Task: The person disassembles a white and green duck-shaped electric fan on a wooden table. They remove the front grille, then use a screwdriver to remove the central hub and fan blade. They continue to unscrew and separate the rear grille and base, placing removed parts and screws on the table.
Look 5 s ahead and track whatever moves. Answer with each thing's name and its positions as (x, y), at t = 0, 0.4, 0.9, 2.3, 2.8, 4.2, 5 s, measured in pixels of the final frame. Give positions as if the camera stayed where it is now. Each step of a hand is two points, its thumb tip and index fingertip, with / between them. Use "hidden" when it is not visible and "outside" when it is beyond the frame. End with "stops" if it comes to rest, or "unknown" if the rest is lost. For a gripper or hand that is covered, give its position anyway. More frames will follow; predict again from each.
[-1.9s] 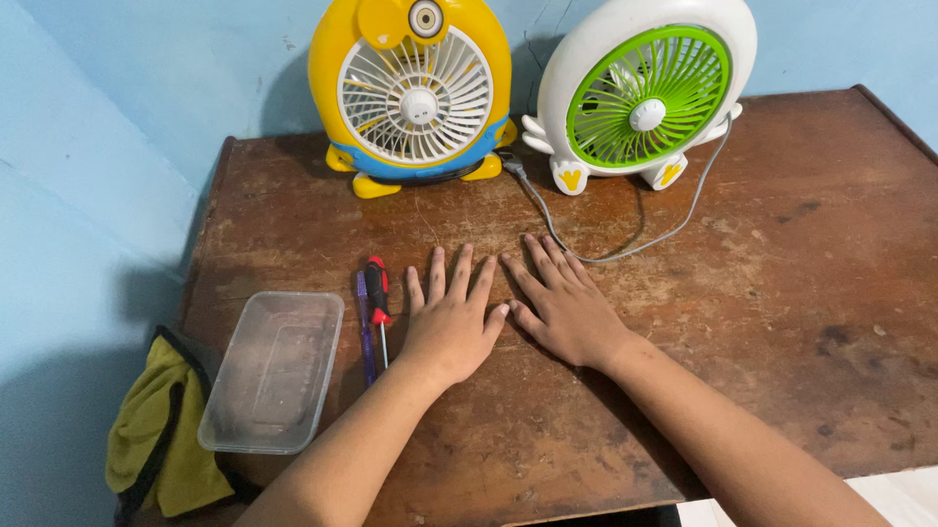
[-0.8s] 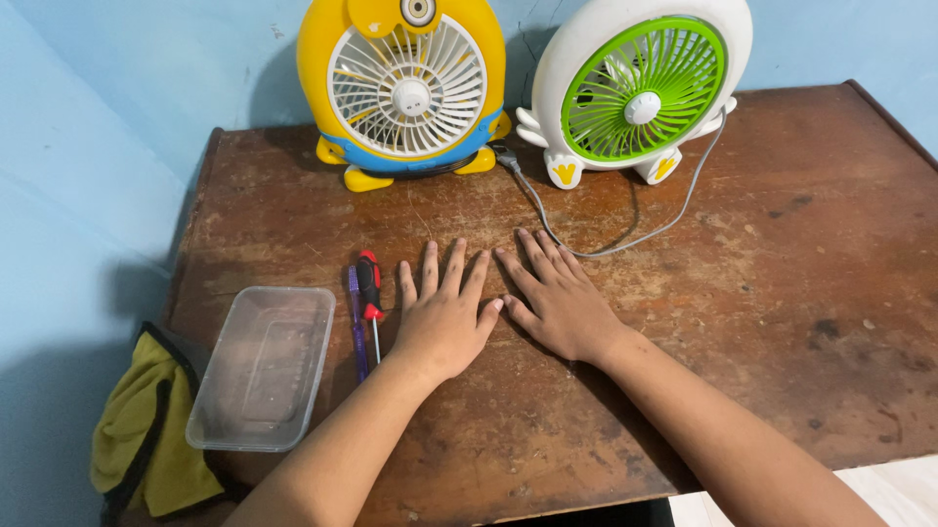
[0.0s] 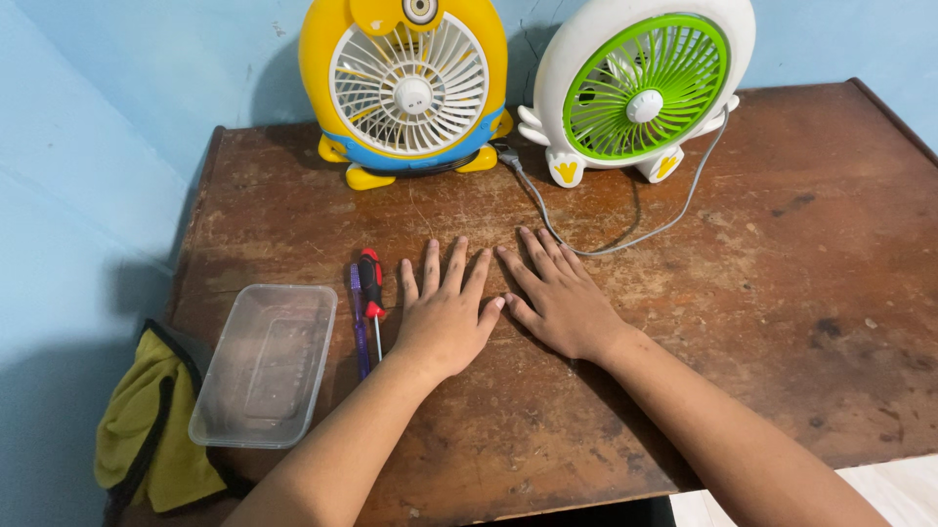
white duck-shaped fan body: (642, 83) (642, 83) (642, 83) (642, 83) (642, 83) (668, 138) (612, 265)
round green fan grille: (646, 89) (646, 89) (646, 89) (646, 89) (646, 89) (679, 155) (627, 275)
round white fan knob: (643, 105) (643, 105) (643, 105) (643, 105) (643, 105) (679, 173) (631, 283)
gray power cord with plug: (640, 239) (640, 239) (640, 239) (640, 239) (640, 239) (694, 284) hidden
left hand: (499, 299)/(484, 248) (499, 299)/(484, 247) (500, 300)/(487, 245) (567, 190)/(545, 134) (582, 130)/(562, 57) (576, 164)/(556, 77) (519, 258)/(485, 211)
right hand: (507, 298)/(502, 245) (511, 298)/(504, 246) (512, 301)/(507, 247) (677, 201)/(685, 145) (742, 110)/(781, 33) (783, 141)/(808, 97) (735, 250)/(747, 199)

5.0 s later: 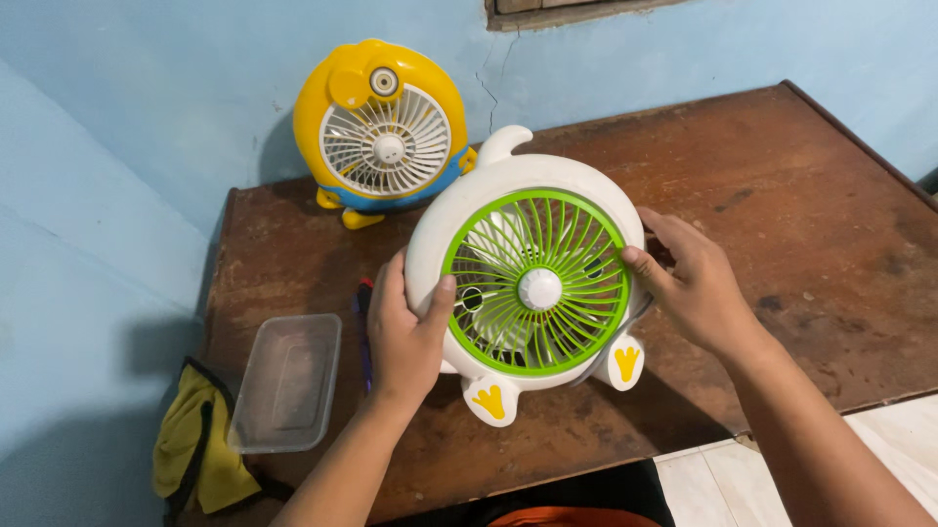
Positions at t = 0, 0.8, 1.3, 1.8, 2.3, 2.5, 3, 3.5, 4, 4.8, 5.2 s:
white duck-shaped fan body: (531, 275) (510, 257) (513, 288) (488, 306) (478, 308) stops
round green fan grille: (535, 283) (508, 262) (513, 290) (485, 301) stops
round white fan knob: (539, 288) (504, 268) (510, 290) (482, 291) stops
gray power cord with plug: hidden hidden (656, 207) (643, 185) stops
left hand: (450, 279)/(423, 247) (406, 264)/(395, 239) (428, 278)/(424, 259) (406, 288)/(413, 284) (374, 409)/(375, 405) (362, 408)/(366, 376) (390, 290)/(379, 267) (463, 260)/(465, 234) (467, 267)/(465, 240) (471, 265)/(466, 234) (467, 270)/(465, 244)
right hand: (622, 252)/(629, 210) (691, 246)/(709, 231) (654, 190)/(669, 193) (494, 324)/(474, 264) (503, 319)/(481, 269) (498, 323)/(479, 270) (482, 322)/(469, 277) (483, 314)/(469, 269) (480, 323)/(474, 256) (473, 309)/(464, 241) (483, 315)/(461, 256)

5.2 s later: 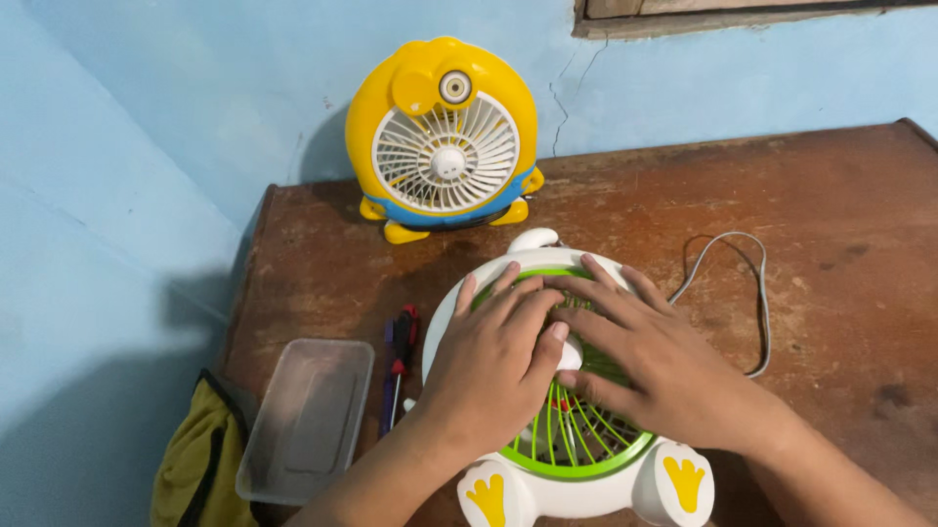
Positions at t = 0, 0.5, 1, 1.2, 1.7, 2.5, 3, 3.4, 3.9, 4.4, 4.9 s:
round white fan knob: (569, 354) (569, 354) (569, 354) (569, 354) (569, 354) (569, 354) (569, 354) (569, 354) (549, 325) (548, 295) (771, 350)
left hand: (559, 329)/(554, 294) (547, 318)/(545, 285) (543, 327)/(543, 290) (544, 324)/(541, 283) (562, 335)/(561, 307) (533, 318)/(545, 319) (520, 301)/(519, 301) (564, 379)/(553, 323) (551, 350)/(541, 305) (557, 322)/(547, 275) (803, 377)/(782, 347)
right hand: (569, 383)/(550, 309) (564, 374)/(545, 299) (555, 378)/(560, 274) (550, 389)/(563, 274) (562, 374)/(562, 271) (569, 379)/(562, 275) (597, 342)/(563, 276) (594, 336)/(559, 276) (594, 329)/(576, 280) (681, 335)/(644, 286) (795, 374)/(796, 311)

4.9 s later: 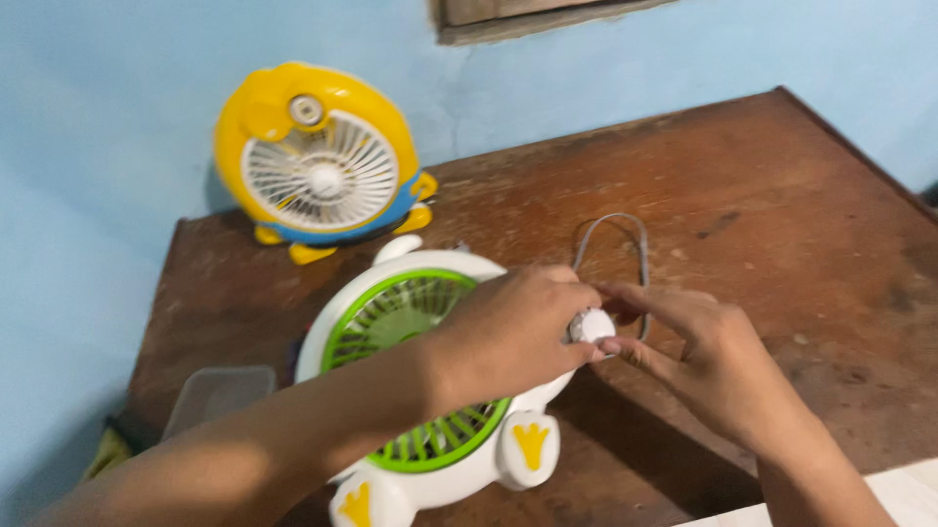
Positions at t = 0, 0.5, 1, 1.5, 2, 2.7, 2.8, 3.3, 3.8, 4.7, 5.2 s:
round white fan knob: (592, 328) (678, 364) (684, 355) hidden hidden hidden hidden hidden hidden hidden hidden
left hand: (604, 352)/(595, 324) (671, 377)/(653, 354) (682, 357)/(657, 340) (540, 315)/(535, 298) (347, 406)/(333, 366) (337, 414)/(326, 383) (337, 412)/(324, 381) (335, 407)/(324, 371) (339, 408)/(327, 372) (336, 406)/(339, 365) (340, 413)/(336, 374)
right hand: (607, 349)/(606, 288) (685, 392)/(681, 336) (688, 380)/(694, 337) (611, 389)/(605, 342) (492, 382)/(466, 337) (478, 386)/(454, 335) (476, 386)/(456, 332) (470, 391)/(450, 336) (478, 385)/(462, 330) (469, 391)/(457, 329) (475, 387)/(452, 332)

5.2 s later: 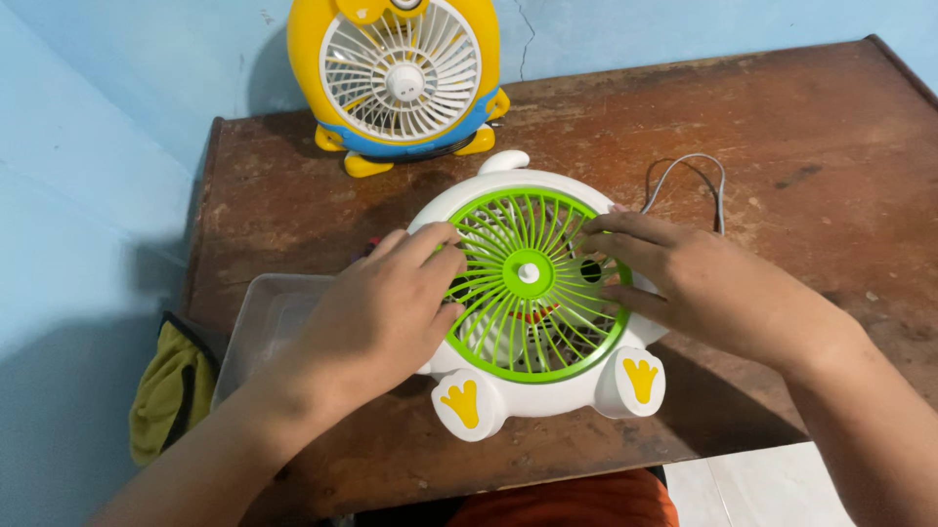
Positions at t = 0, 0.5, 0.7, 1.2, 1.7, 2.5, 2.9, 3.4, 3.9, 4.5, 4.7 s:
white duck-shaped fan body: (529, 291) (534, 298) (534, 299) (534, 311) (538, 320) (523, 339) (527, 339) (530, 352) (516, 337) stops
round green fan grille: (529, 283) (533, 289) (533, 290) (535, 296) (539, 298) (526, 329) (530, 335) (536, 352) (547, 352) (581, 289) (640, 258)
left hand: (457, 313)/(456, 273) (456, 313)/(460, 275) (458, 313)/(455, 269) (458, 314)/(450, 274) (456, 316)/(451, 275) (430, 352)/(430, 337) (453, 358)/(444, 330) (456, 375)/(438, 347) (468, 379)/(446, 352) (527, 275)/(512, 254) (600, 232)/(592, 206)
right hand: (604, 300)/(579, 243) (600, 312)/(587, 252) (600, 319)/(587, 251) (617, 317)/(585, 247) (622, 316)/(584, 256) (609, 350)/(600, 300) (608, 349)/(597, 302) (631, 368)/(612, 311) (646, 356)/(627, 310) (709, 307)/(706, 235) (787, 276)/(777, 226)

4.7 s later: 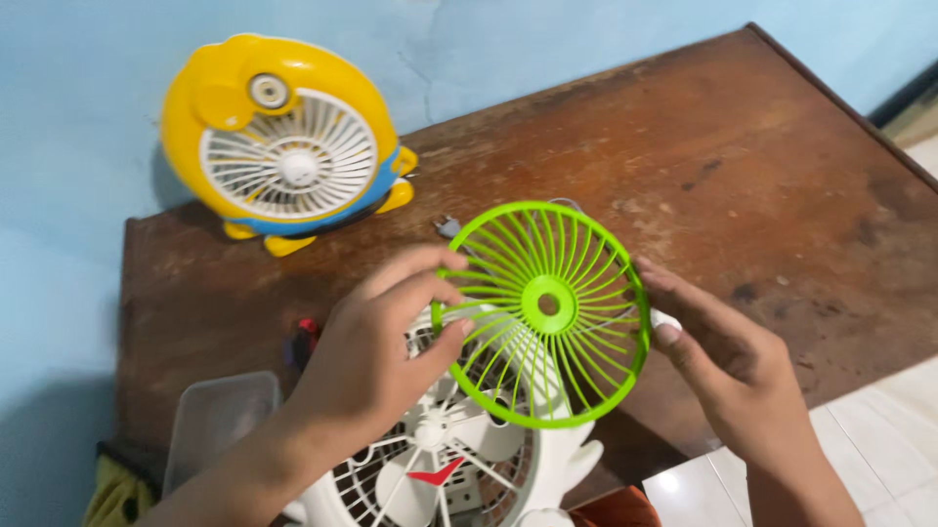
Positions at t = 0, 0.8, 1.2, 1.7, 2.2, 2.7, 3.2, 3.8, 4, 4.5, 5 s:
white duck-shaped fan body: (437, 439) (437, 439) (437, 439) (437, 439) (437, 439) (437, 439) (437, 439) (432, 421) (439, 382) (433, 374) (433, 374)
round green fan grille: (542, 312) (612, 244) (671, 304) (695, 313) (698, 312) (707, 304) (660, 329) stops
round white fan knob: (664, 322) (675, 319) (723, 336) (788, 358) (788, 358) (788, 358) (788, 358) (788, 358) (788, 358) hidden hidden
gray power cord with plug: (564, 202) (564, 202) (564, 202) (595, 201) (572, 213) (510, 240) (456, 209) stops
left hand: (461, 332)/(449, 307) (571, 214)/(592, 171) (623, 265)/(634, 240) (589, 338)/(567, 304) (541, 272)/(532, 271) (524, 231)/(496, 224) (365, 385)/(357, 336) (324, 445)/(309, 404) (337, 409)/(323, 379) (202, 439)/(224, 400) (269, 388)/(244, 381)
right hand: (661, 330)/(647, 277) (681, 337)/(701, 300) (670, 363)/(711, 291) (671, 364)/(692, 318) (674, 360)/(696, 320) (645, 353)/(653, 315) (557, 416)/(545, 338) (522, 385)/(512, 317) (526, 340)/(513, 282) (522, 333)/(507, 292) (414, 335)/(391, 304)

